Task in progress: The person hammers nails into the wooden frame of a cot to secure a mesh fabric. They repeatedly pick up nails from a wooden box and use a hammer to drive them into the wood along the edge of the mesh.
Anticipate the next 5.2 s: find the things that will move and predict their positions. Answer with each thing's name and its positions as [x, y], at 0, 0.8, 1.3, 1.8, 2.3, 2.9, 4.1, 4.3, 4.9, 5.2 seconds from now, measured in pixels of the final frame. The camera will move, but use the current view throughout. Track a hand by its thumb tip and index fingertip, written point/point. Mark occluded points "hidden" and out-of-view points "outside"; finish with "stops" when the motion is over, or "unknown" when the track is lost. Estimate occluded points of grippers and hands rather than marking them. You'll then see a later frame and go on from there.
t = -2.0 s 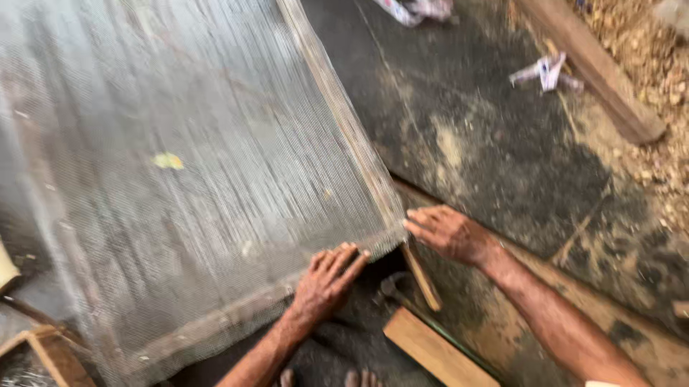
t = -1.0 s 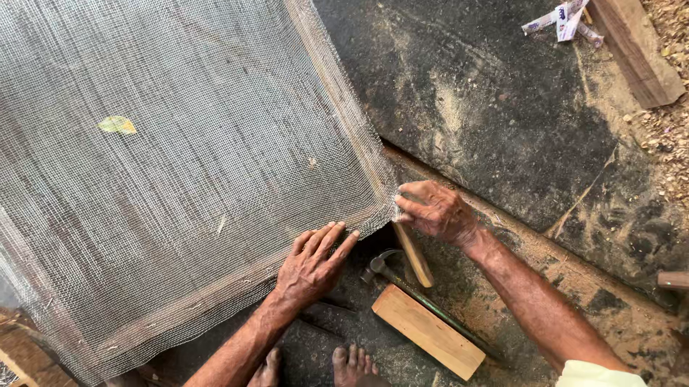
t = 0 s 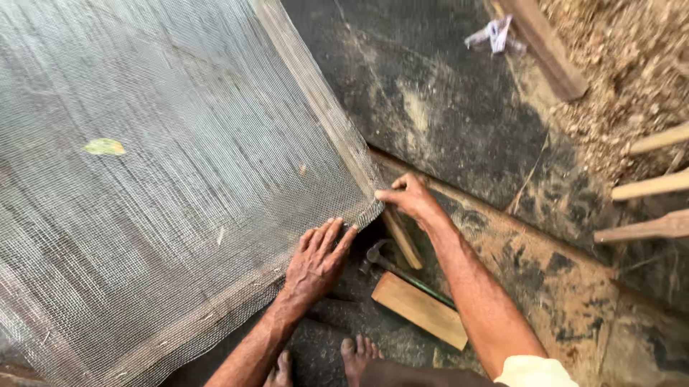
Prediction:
claw hammer with long metal handle: [415, 282] [415, 282] [415, 282] [415, 282] [427, 307] [488, 292] [475, 171] [480, 213] [476, 190] [470, 200]
left hand: [342, 251]/[355, 223] [349, 244]/[352, 222] [353, 234]/[356, 218] [360, 229]/[357, 215] [357, 237]/[361, 221] [347, 238]/[349, 227] [354, 221]/[346, 221] stops
right hand: [380, 193]/[396, 187] [379, 227]/[377, 208] [380, 214]/[373, 203] [390, 275]/[395, 256] [382, 275]/[393, 265] [427, 298]/[404, 286] [419, 216]/[389, 228] [413, 230]/[385, 236] [422, 201]/[392, 204] [404, 207]/[385, 204]

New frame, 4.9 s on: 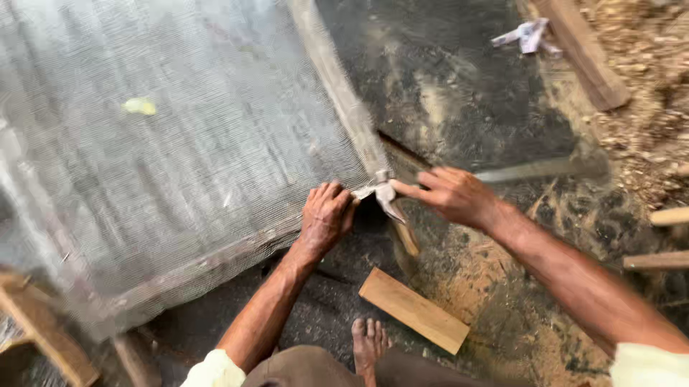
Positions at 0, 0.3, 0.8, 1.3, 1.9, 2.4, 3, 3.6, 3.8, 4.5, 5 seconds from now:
claw hammer with long metal handle: [476, 180] [468, 188] [460, 179] [461, 207] [450, 208] [444, 227] [445, 195] [422, 190] [425, 218] [422, 245] [421, 245]
left hand: [355, 202]/[348, 199] [356, 205]/[349, 199] [351, 208]/[349, 196] [347, 202]/[339, 198] [345, 204]/[336, 202] [345, 201]/[335, 202] [343, 206]/[334, 202] [325, 213]/[321, 206] [324, 215]/[318, 210] [326, 223]/[322, 202] [324, 223]/[323, 217]
right hand: [426, 190]/[395, 190] [408, 194]/[388, 188] [413, 194]/[388, 192] [405, 230]/[379, 230] [402, 205]/[385, 186] [403, 225]/[396, 205] [393, 214]/[380, 198] [379, 213]/[367, 198] [382, 227]/[367, 212] [391, 222]/[390, 208] [394, 231]/[394, 207]

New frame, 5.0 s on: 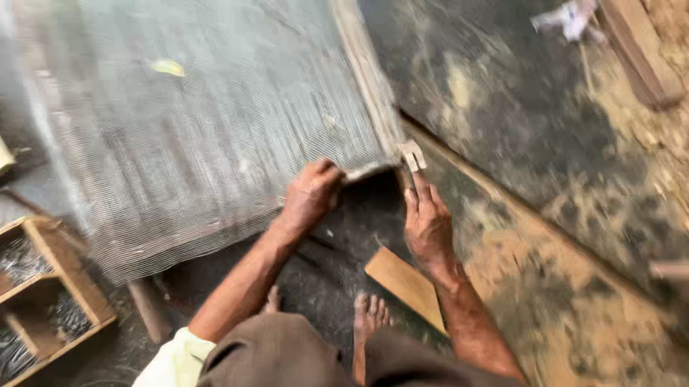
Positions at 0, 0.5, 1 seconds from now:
claw hammer with long metal handle: [431, 220] [424, 250] [406, 276]
left hand: [337, 188]/[337, 182] [331, 212]/[321, 178] [317, 220]/[315, 205]
right hand: [406, 205]/[410, 181] [406, 222]/[408, 193] [386, 250]/[386, 228]

